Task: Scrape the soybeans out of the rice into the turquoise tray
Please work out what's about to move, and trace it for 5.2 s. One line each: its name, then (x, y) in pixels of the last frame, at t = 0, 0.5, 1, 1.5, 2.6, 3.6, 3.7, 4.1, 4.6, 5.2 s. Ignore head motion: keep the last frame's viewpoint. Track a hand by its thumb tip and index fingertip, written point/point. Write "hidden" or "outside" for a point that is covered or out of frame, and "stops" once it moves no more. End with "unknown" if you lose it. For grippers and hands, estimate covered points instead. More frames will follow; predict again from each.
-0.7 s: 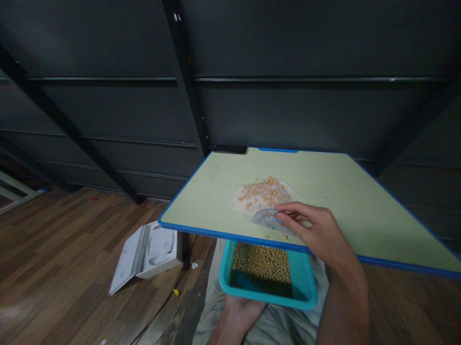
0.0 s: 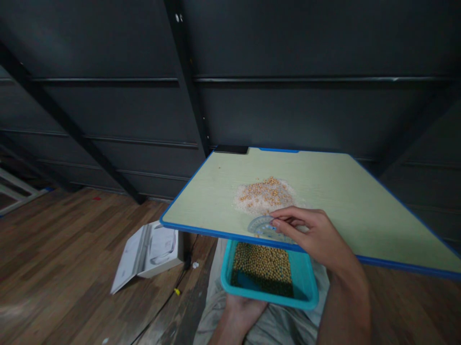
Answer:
clear plastic protractor: (267, 227) (268, 231) (272, 219) (274, 226) (278, 216) (278, 206) (276, 203) (274, 209) (275, 213) (274, 218)
left hand: (250, 253)/(256, 242) (250, 253)/(259, 244) (250, 257)/(259, 246) (250, 257)/(257, 242) (249, 260)/(257, 255) (251, 262)/(257, 248) (251, 261)/(256, 247) (249, 261)/(258, 248) (253, 266)/(255, 249) (253, 263)/(256, 247)
right hand: (275, 224)/(268, 219) (278, 227)/(272, 223) (281, 214)/(275, 214) (283, 221)/(277, 219) (291, 215)/(284, 211) (291, 208)/(283, 201) (288, 207)/(281, 198) (286, 208)/(276, 201) (285, 210)/(276, 204) (285, 215)/(277, 210)

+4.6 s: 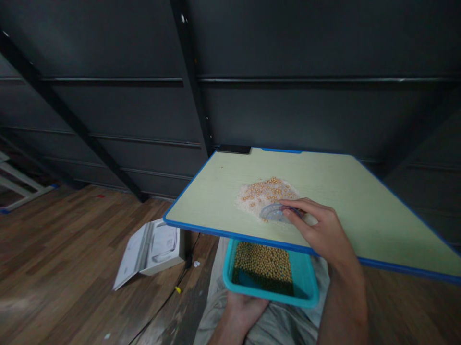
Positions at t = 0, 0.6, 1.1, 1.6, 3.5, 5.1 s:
clear plastic protractor: (277, 213) (277, 218) (274, 225) (272, 231) (265, 177) (270, 190)
left hand: (255, 265)/(257, 248) (254, 262)/(258, 246) (253, 257)/(259, 244) (255, 257)/(263, 245) (247, 269)/(251, 249) (244, 262)/(249, 249)
right hand: (288, 211)/(279, 204) (287, 216)/(280, 210) (283, 222)/(276, 216) (281, 228)/(274, 222) (270, 175)/(267, 174) (277, 186)/(271, 182)

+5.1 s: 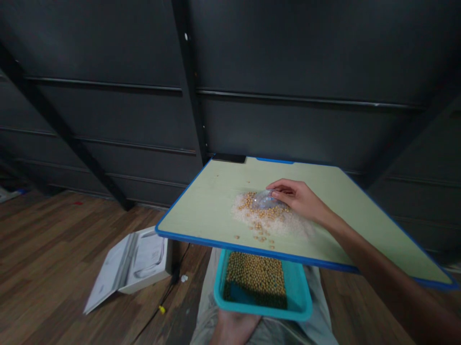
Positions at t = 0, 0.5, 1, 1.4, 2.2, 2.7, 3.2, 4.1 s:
clear plastic protractor: (266, 199) (268, 201) (288, 207) (277, 222) (268, 232) (267, 231) (265, 232) (260, 236)
left hand: (238, 275)/(244, 260) (236, 272)/(244, 261) (229, 271)/(238, 262) (232, 266)/(245, 255) (236, 265)/(246, 249) (233, 265)/(246, 250) (241, 265)/(249, 251) (235, 267)/(243, 250)
right hand: (273, 195)/(267, 192) (278, 196)/(271, 192) (305, 210)/(301, 197) (291, 223)/(283, 215) (278, 231)/(270, 225) (277, 229)/(269, 224) (274, 231)/(266, 225) (270, 234)/(262, 228)

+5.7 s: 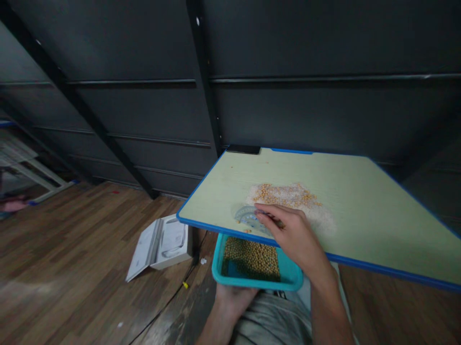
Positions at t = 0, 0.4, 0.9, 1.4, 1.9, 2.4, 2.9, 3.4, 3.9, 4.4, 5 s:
clear plastic protractor: (251, 217) (264, 219) (281, 229) (281, 214) (281, 211) (279, 217) (276, 224) (274, 227) (279, 212) stops
turquoise plastic tray: hidden (263, 263) (277, 269) stops
right hand: (261, 217)/(251, 209) (278, 218)/(267, 211) (291, 223)/(281, 219) (293, 212)/(283, 207) (294, 210)/(285, 204) (289, 215)/(279, 210) (286, 220)/(277, 216) (285, 225)/(276, 219) (291, 210)/(282, 205) stops

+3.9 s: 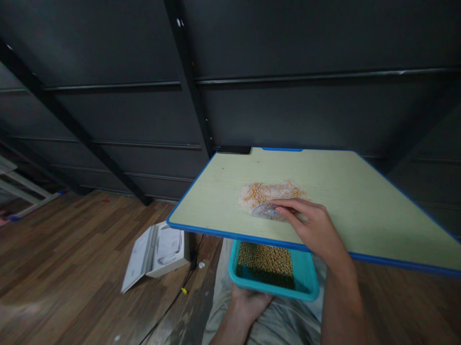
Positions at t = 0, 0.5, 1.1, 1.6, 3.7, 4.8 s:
clear plastic protractor: (269, 211) (270, 209) (270, 209) (268, 213) (262, 227) (273, 207)
right hand: (280, 209)/(271, 204) (282, 208)/(272, 203) (282, 208)/(271, 203) (279, 209)/(269, 205) (273, 222)/(263, 219) (285, 206)/(277, 199)

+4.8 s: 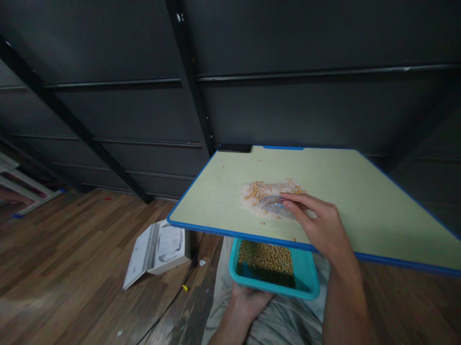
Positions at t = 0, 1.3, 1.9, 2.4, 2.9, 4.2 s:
clear plastic protractor: (275, 205) (269, 210) (264, 215) (256, 214) (250, 225) (273, 225)
right hand: (287, 204)/(279, 198) (280, 208)/(271, 203) (274, 213)/(265, 208) (266, 213)/(256, 207) (260, 222)/(249, 218) (285, 222)/(277, 217)

